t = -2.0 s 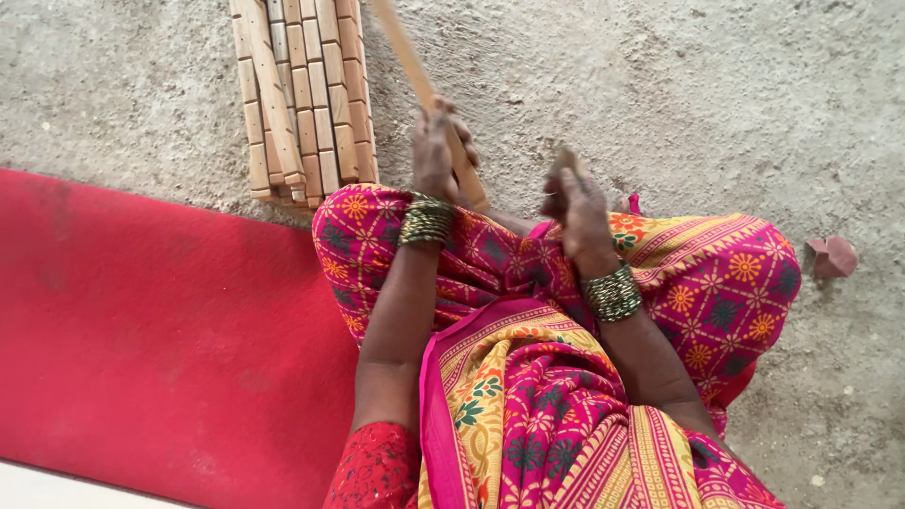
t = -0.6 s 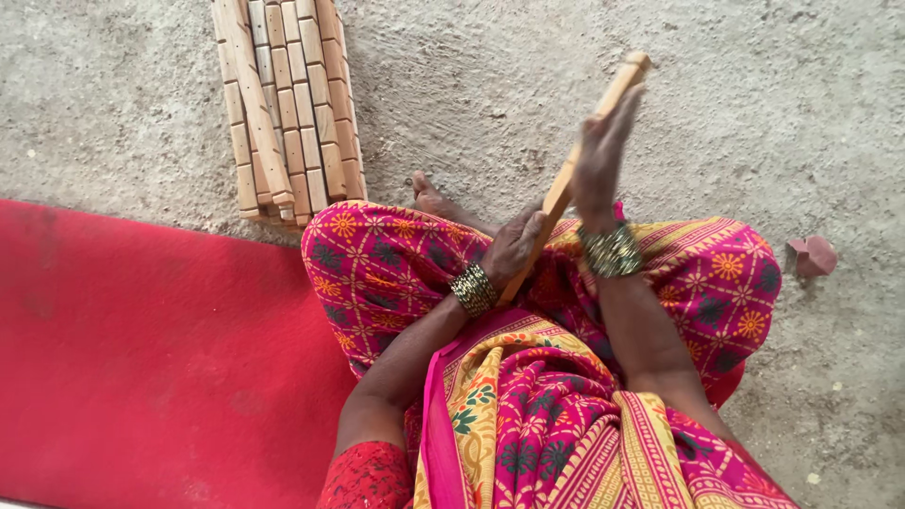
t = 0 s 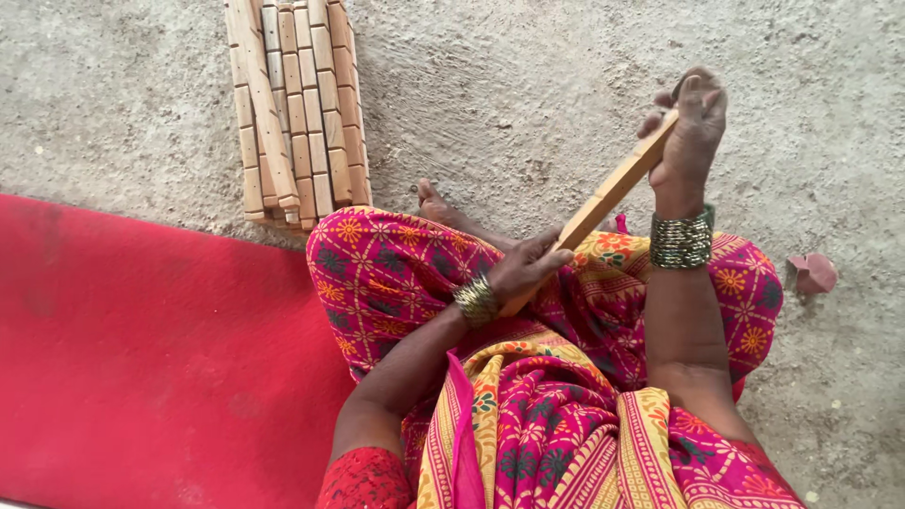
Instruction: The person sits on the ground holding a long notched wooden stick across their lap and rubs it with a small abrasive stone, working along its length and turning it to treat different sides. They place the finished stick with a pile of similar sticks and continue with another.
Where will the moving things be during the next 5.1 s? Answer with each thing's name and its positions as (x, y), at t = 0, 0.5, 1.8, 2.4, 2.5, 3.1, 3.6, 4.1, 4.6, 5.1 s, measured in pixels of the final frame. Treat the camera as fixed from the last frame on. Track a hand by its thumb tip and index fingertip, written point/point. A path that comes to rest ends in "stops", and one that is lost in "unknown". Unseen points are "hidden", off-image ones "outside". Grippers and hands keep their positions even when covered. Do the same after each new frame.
long notched wooden stick: (597, 205) (610, 193) (541, 141) (558, 127) (565, 129) (535, 128) (522, 143) (503, 140) (543, 149) (569, 172)
small reddish-brown abrasive piece: (682, 91) (678, 110) hidden hidden hidden hidden hidden hidden hidden (600, 140)
left hand: (565, 254)/(572, 226) (549, 247)/(555, 257) (491, 194)/(503, 227) (489, 192)/(508, 222) (492, 199)/(511, 224) (496, 202)/(509, 210) (517, 226)/(508, 212) (474, 197)/(501, 199) (516, 237)/(515, 220) (509, 244)/(507, 211)
right hand: (697, 82)/(698, 75) (727, 100)/(684, 100) (512, 209)/(504, 188) (526, 201)/(508, 185) (564, 150)/(550, 144) (517, 190)/(512, 167) (518, 194)/(506, 179) (507, 211)/(496, 190) (543, 160)/(535, 152) (608, 129)/(601, 127)

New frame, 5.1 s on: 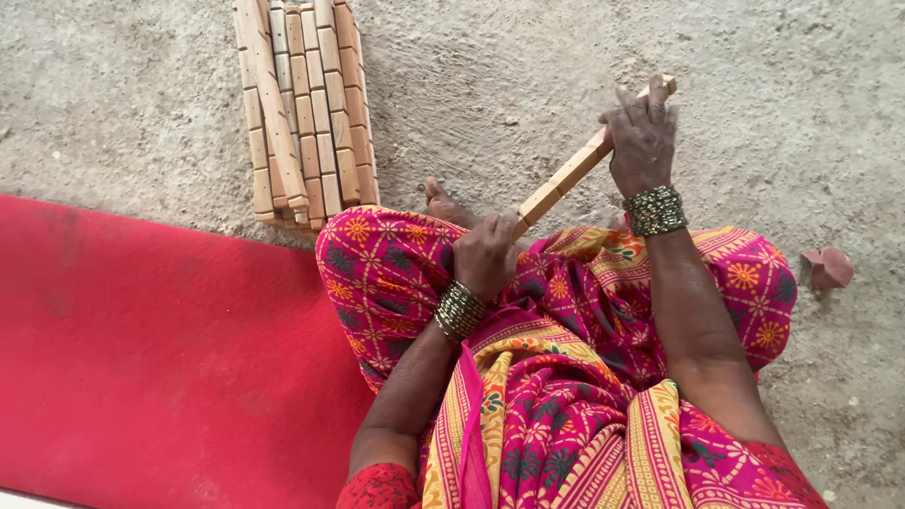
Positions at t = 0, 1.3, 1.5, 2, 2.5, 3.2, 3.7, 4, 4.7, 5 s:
long notched wooden stick: (577, 168) (575, 235) (543, 244) (570, 212) (567, 195) (583, 155) (570, 112) (524, 111) (474, 90) (507, 111)
small reddish-brown abrasive piece: (608, 136) (646, 129) (631, 138) hidden hidden hidden hidden hidden hidden (559, 154)
left hand: (516, 241)/(514, 208) (534, 299)/(537, 255) (504, 276)/(533, 267) (528, 252)/(532, 237) (528, 222)/(523, 235) (536, 216)/(523, 225) (501, 183)/(520, 220) (504, 169)/(516, 185) (495, 161)/(500, 162) (497, 171)/(502, 178)
right hand: (616, 125)/(609, 123) (671, 108)/(653, 111) (665, 111)/(645, 120) (658, 104)/(659, 100) (671, 104)/(649, 116) (581, 134)/(574, 147) (532, 158)/(528, 161) (520, 175)/(525, 178) (495, 216)/(491, 200) (568, 153)/(568, 143)

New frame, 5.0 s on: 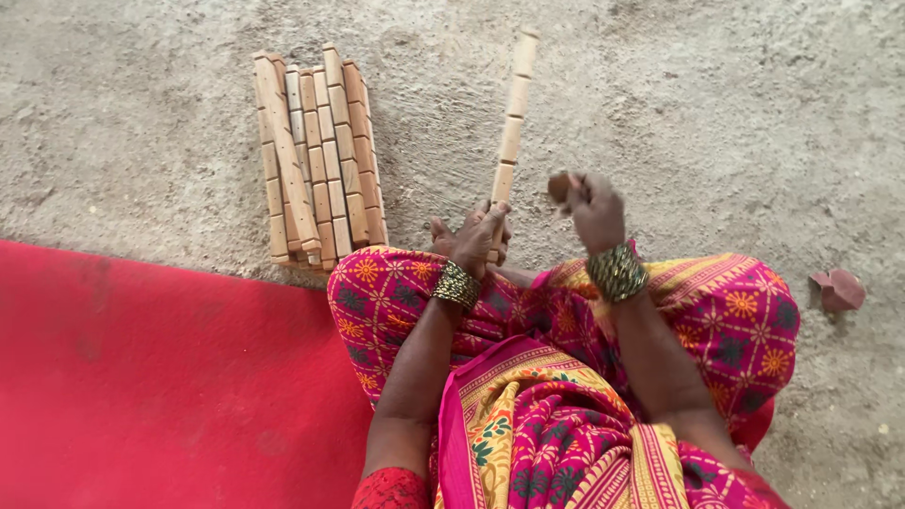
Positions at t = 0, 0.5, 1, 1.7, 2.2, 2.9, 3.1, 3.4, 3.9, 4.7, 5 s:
long notched wooden stick: (509, 148) (539, 169) (545, 166) (541, 162) (529, 164) (558, 185) (547, 186) (564, 200) (537, 172) (566, 188) (541, 170)
small reddish-brown abrasive piece: (561, 187) (540, 194) (518, 201) (506, 209) (533, 188) (570, 158) (534, 207) (588, 152) (520, 210) (588, 150) (570, 165)
left hand: (502, 205)/(507, 211) (512, 218)/(525, 216) (515, 223)/(526, 225) (510, 218)/(526, 223) (483, 228)/(506, 230) (539, 258)/(525, 245) (532, 260)/(520, 245) (536, 273)/(531, 241) (519, 268)/(506, 219) (523, 270)/(513, 249) (526, 262)/(511, 233)
right hand: (571, 185)/(569, 175) (524, 218)/(515, 209) (540, 194)/(531, 186) (530, 215)/(518, 204) (524, 218)/(511, 207) (569, 155)/(559, 148) (541, 193)/(534, 190) (581, 143)/(582, 143) (533, 209)/(525, 204) (597, 146)/(582, 134) (522, 229)/(512, 220)

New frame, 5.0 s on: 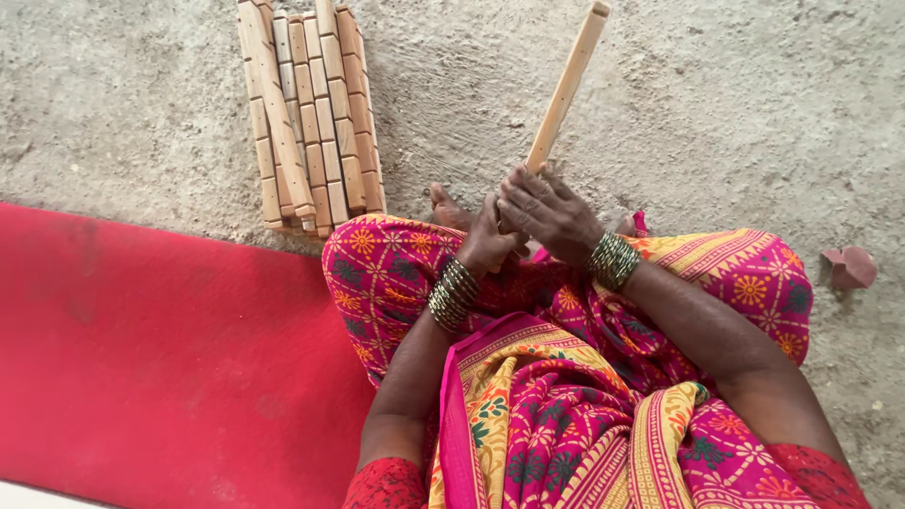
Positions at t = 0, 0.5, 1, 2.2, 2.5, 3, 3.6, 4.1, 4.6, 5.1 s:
long notched wooden stick: (547, 134) (560, 144) (585, 167) (570, 146) (559, 157) (558, 165) (576, 161) (582, 147) (576, 113) (562, 144)
small reddish-brown abrasive piece: (578, 130) (548, 155) (642, 103) (612, 98) (521, 187) (542, 177) (604, 133) (642, 94) (555, 136) (560, 136)
left hand: (528, 231)/(513, 201) (527, 230)/(512, 207) (523, 236)/(520, 210) (530, 232)/(519, 198) (510, 224)/(508, 206) (500, 221)/(493, 203) (519, 218)/(496, 191) (521, 213)/(503, 209) (528, 207)/(524, 216) (519, 205)/(535, 208)
right hand: (525, 197)/(514, 188) (562, 155)/(555, 149) (632, 86)/(634, 88) (616, 100)/(608, 89) (534, 180)/(526, 176) (541, 173)/(545, 174) (599, 123)/(601, 122) (642, 91)/(633, 92) (556, 141)/(544, 133) (555, 138)/(553, 136)

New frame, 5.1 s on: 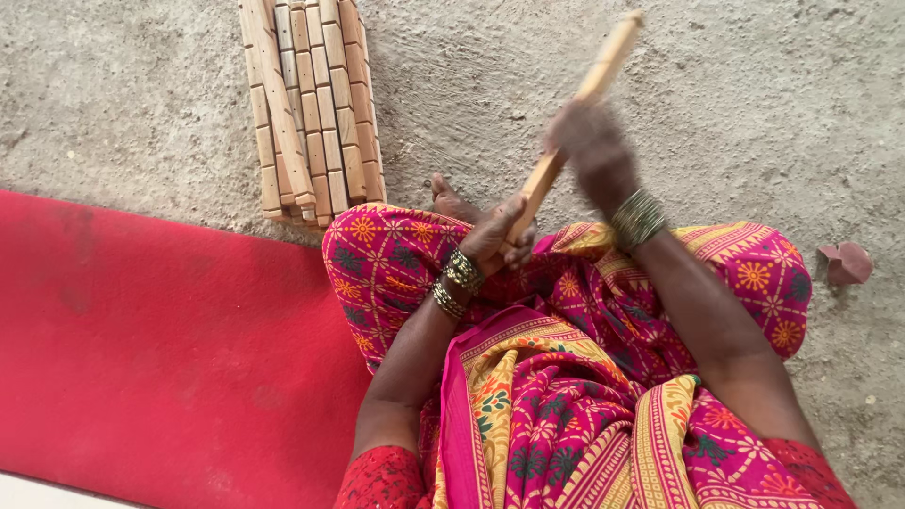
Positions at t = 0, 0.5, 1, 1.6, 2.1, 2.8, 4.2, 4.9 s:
long notched wooden stick: (563, 139) (544, 124) (531, 126) (547, 127) (574, 125) (567, 131) (546, 114) (561, 130)
small reddish-brown abrasive piece: (561, 130) (525, 163) (528, 163) (531, 163) (541, 154) (556, 141) (529, 145) (573, 105)
left hand: (519, 199)/(535, 203) (507, 200)/(524, 206) (529, 222)/(543, 205) (538, 235)/(540, 224) (544, 222)/(539, 214) (534, 215)/(544, 209) (511, 171)/(536, 171) (506, 183)/(546, 180)
right hand: (556, 132)/(554, 131) (536, 170)/(525, 164) (545, 168)/(528, 156) (541, 170)/(533, 168) (540, 174)/(534, 170) (563, 144)/(550, 147) (543, 147)/(532, 138) (574, 111)/(562, 108)

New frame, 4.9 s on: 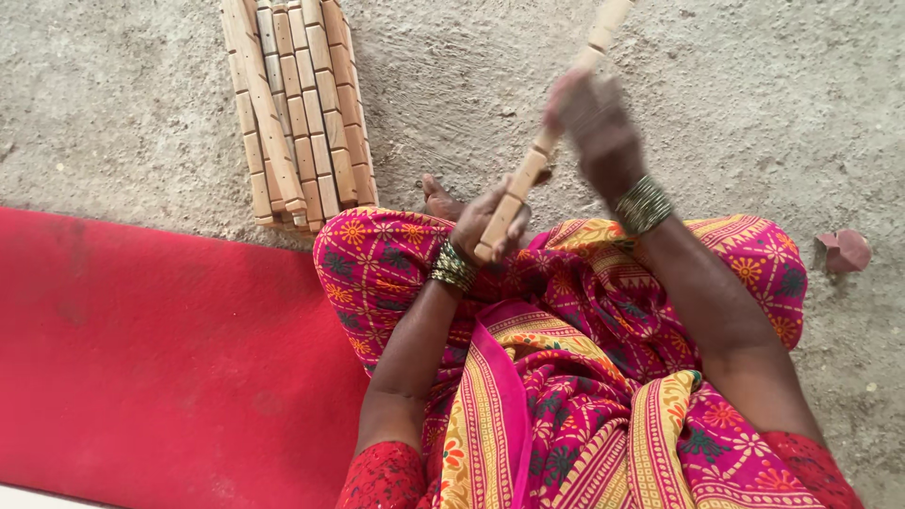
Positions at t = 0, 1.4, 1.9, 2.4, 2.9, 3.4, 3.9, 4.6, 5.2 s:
long notched wooden stick: (553, 124) (561, 128) (572, 130) (569, 143) (569, 138) (568, 126) (562, 124) (527, 121) (546, 128)
small reddish-brown abrasive piece: (564, 99) (542, 148) (560, 132) (594, 118) (608, 100) (578, 103) (537, 142) (539, 132) (524, 159)
left hand: (500, 180)/(540, 175) (510, 209)/(501, 189) (508, 194)/(497, 185) (503, 182)/(492, 158) (498, 187)/(489, 150) (527, 210)/(524, 187) (513, 202)/(509, 183) (523, 197)/(523, 171) (530, 222)/(528, 176)
right hand: (566, 105)/(553, 102) (553, 139)/(552, 137) (560, 129)/(557, 132) (586, 106)/(583, 112) (609, 91)/(599, 96) (578, 99)/(574, 98) (545, 141)/(538, 144) (556, 131)/(547, 122) (532, 162)/(522, 158)

